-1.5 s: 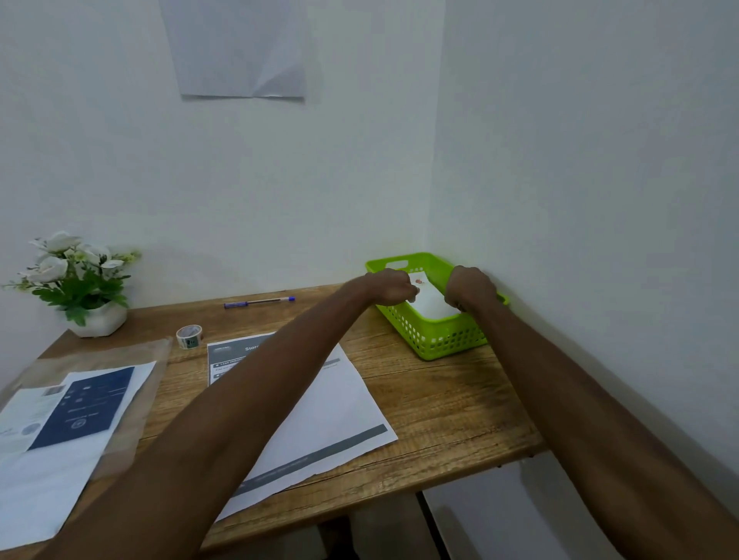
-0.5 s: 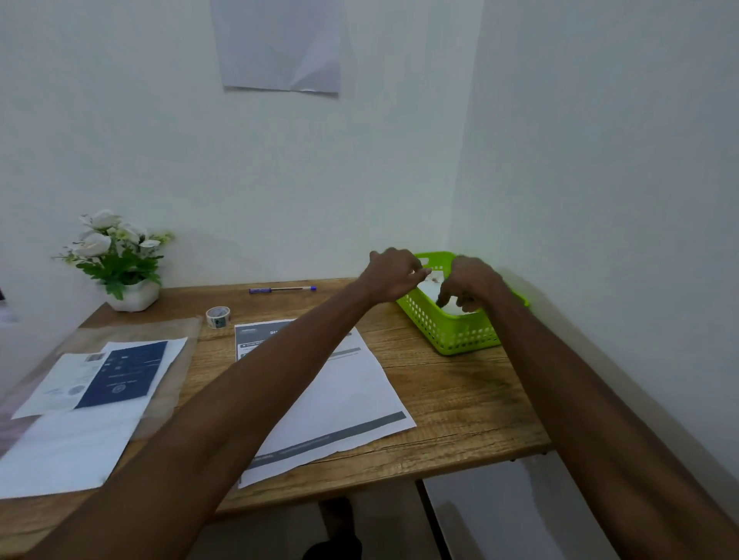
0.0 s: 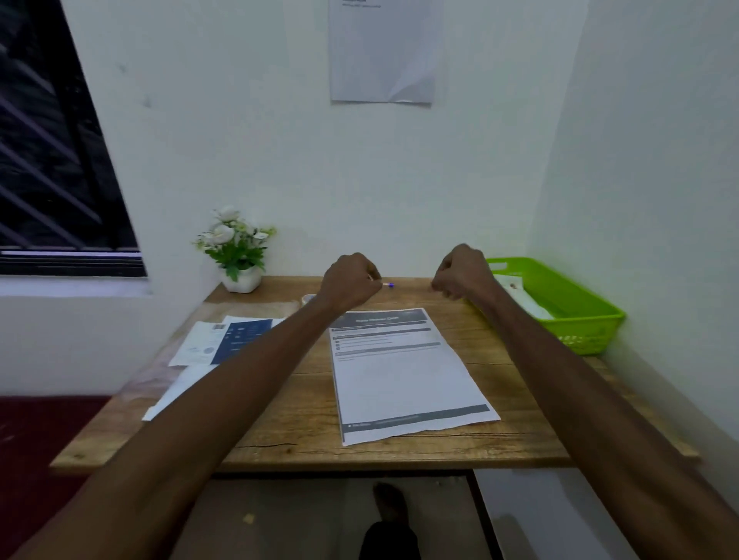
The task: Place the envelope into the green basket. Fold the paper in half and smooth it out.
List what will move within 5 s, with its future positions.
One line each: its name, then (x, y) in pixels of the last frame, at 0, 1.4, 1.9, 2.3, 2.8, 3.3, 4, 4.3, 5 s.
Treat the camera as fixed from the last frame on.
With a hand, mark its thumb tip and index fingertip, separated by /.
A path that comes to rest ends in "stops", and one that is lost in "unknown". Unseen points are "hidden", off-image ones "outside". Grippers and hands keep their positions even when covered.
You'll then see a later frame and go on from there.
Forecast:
printed sheet of paper: (400, 367) (390, 354) (394, 363) (395, 364) (395, 364) (390, 365) (387, 339) (388, 340) (378, 340)
left hand: (372, 287)/(375, 287) (337, 291)/(336, 285) (346, 320)/(357, 313) (364, 331)/(362, 315) (356, 333)/(345, 316) (352, 337)/(345, 316) (338, 299)/(336, 294) (348, 306)/(347, 297) (366, 326)/(364, 312)
right hand: (433, 295)/(441, 291) (424, 306)/(421, 292) (415, 326)/(410, 320) (371, 337)/(378, 312) (398, 333)/(407, 319) (412, 340)/(417, 323) (422, 306)/(422, 297) (424, 310)/(418, 303) (378, 336)/(386, 311)

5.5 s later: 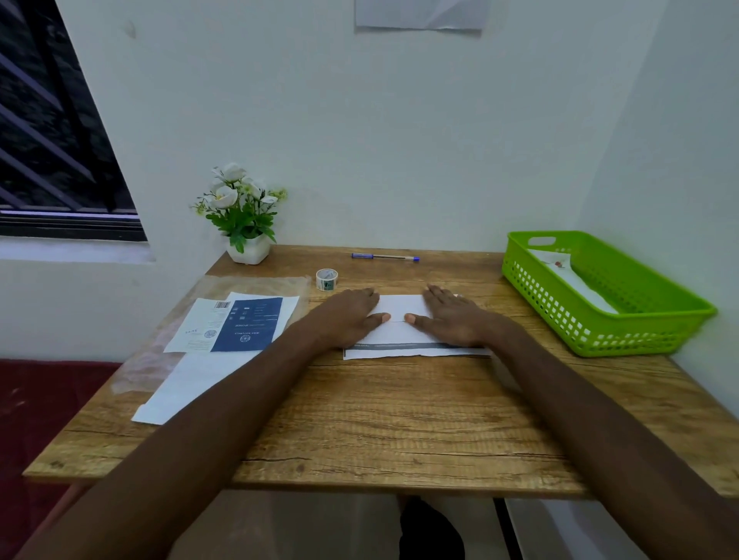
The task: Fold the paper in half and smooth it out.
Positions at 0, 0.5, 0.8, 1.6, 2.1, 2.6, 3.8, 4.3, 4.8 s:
printed sheet of paper: (404, 326) (412, 325) (414, 331) (410, 303) (405, 305) (404, 304) (405, 305) (401, 304) (406, 309)
left hand: (388, 312)/(379, 290) (376, 319)/(361, 294) (378, 324)/(364, 300) (363, 281)/(363, 272) (361, 293)/(374, 286) (384, 308)/(377, 293) (395, 322)/(369, 291) (395, 322)/(352, 293) (339, 374)/(334, 329)
right hand: (408, 314)/(425, 288) (441, 321)/(446, 299) (445, 327)/(449, 302) (452, 286)/(458, 275) (448, 304)/(442, 299) (435, 318)/(427, 306) (400, 317)/(428, 287) (396, 316)/(438, 287) (344, 334)/(363, 296)

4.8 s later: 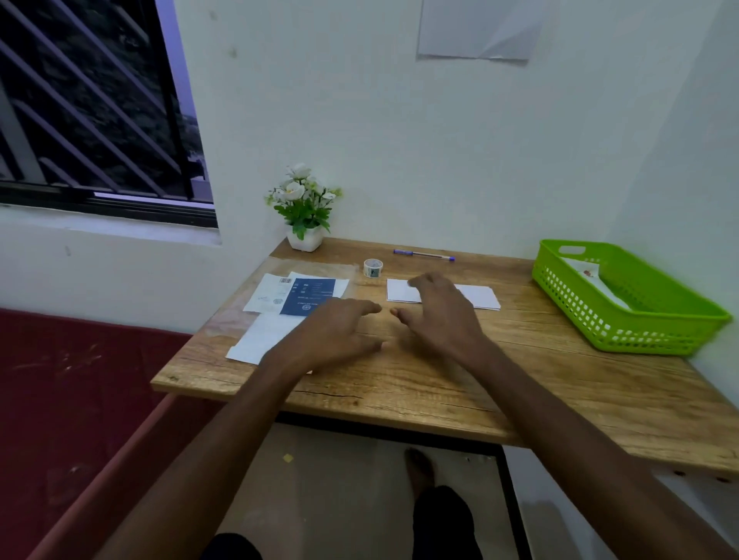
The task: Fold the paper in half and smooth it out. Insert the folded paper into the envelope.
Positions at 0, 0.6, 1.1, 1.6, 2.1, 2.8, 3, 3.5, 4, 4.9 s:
plain white envelope: (271, 328) (271, 328) (287, 339) (273, 339) (264, 344) (169, 391) (135, 418) (155, 340) (337, 310) (397, 303)
left hand: (387, 339)/(383, 304) (258, 368)/(275, 340) (257, 388)/(269, 368) (245, 389)/(254, 370) (223, 359)/(233, 358) (66, 334)/(96, 336) (16, 334)/(60, 333) outside/(111, 278) (301, 312)/(321, 297) (384, 265)/(380, 281)
right hand: (391, 309)/(408, 281) (280, 368)/(300, 348) (283, 380)/(298, 355) (270, 392)/(279, 366) (264, 365)/(274, 376) (154, 406)/(155, 339) (123, 397)/(127, 355) (191, 299)/(198, 290) (366, 286)/(371, 278) (458, 293)/(457, 287)

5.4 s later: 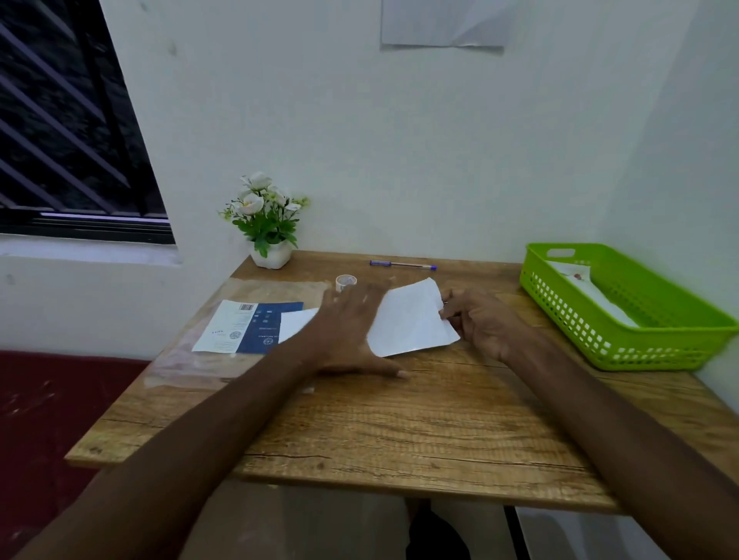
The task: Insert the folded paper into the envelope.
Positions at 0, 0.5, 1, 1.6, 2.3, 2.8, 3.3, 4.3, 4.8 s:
left hand: (408, 365)/(393, 283) (400, 364)/(393, 280) (401, 365)/(396, 279) (404, 364)/(404, 279) (403, 363)/(405, 276) (406, 365)/(404, 273) (409, 364)/(408, 268) (394, 362)/(406, 277) (385, 353)/(393, 275)
right hand: (443, 320)/(427, 307) (428, 324)/(427, 313) (432, 317)/(434, 311) (439, 309)/(431, 305) (442, 311)/(430, 309) (420, 303)/(407, 302) (410, 318)/(391, 307) (440, 298)/(400, 299) (443, 273)/(406, 285)

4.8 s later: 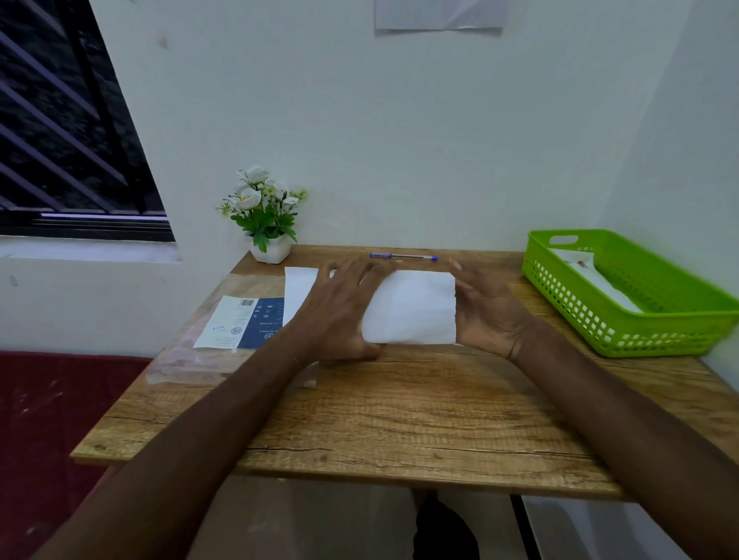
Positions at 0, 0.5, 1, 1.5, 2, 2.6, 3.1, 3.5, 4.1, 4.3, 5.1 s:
printed sheet of paper: hidden (440, 302) (441, 306) (442, 296) (471, 260) (453, 269) (452, 276) (455, 283) (435, 297) (422, 278) hidden
plain white envelope: (375, 306) (349, 307) (352, 308) (343, 292) (333, 284) (329, 283) (324, 285) (330, 289) (346, 299) (331, 285) (355, 299)
left hand: (386, 346)/(392, 267) (367, 338)/(358, 271) (370, 336)/(361, 274) (367, 321)/(348, 263) (357, 311)/(334, 255) (352, 312)/(330, 252) (344, 317)/(329, 250) (349, 324)/(338, 255) (366, 329)/(362, 263) (354, 318)/(344, 253) (380, 332)/(372, 264)
right hand: (443, 263)/(406, 276) (457, 290)/(466, 290) (455, 317)/(469, 300) (477, 295)/(489, 282) (512, 264)/(508, 246) (490, 273)/(488, 255) (492, 273)/(486, 256) (489, 276)/(483, 257) (442, 287)/(445, 273) (458, 279)/(457, 275) (430, 305)/(434, 294)

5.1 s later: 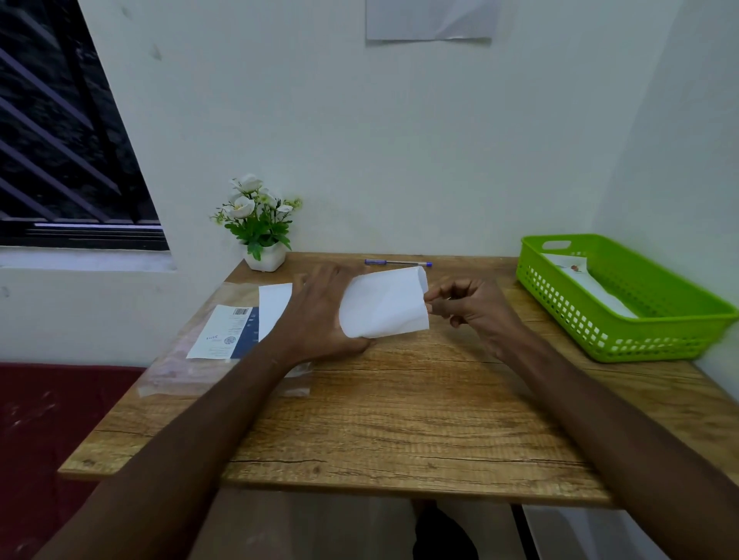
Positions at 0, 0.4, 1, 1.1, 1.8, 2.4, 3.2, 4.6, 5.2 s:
plain white envelope: (349, 307) (354, 310) (366, 325) (365, 327) (367, 331) (390, 321) (418, 335) (403, 394) (413, 385)
left hand: (374, 340)/(365, 271) (377, 346)/(373, 276) (382, 359)/(393, 309) (384, 358)/(393, 317) (397, 362)/(394, 322) (386, 328)/(373, 302) (372, 332)/(372, 310) (385, 338)/(394, 313) (381, 329)/(384, 312)
right hand: (424, 312)/(427, 301) (427, 301)/(436, 297) (445, 325)/(432, 297) (438, 325)/(431, 301) (437, 343)/(421, 301) (445, 318)/(443, 292) (460, 294)/(469, 281) (423, 333)/(420, 326) (440, 328)/(448, 324)

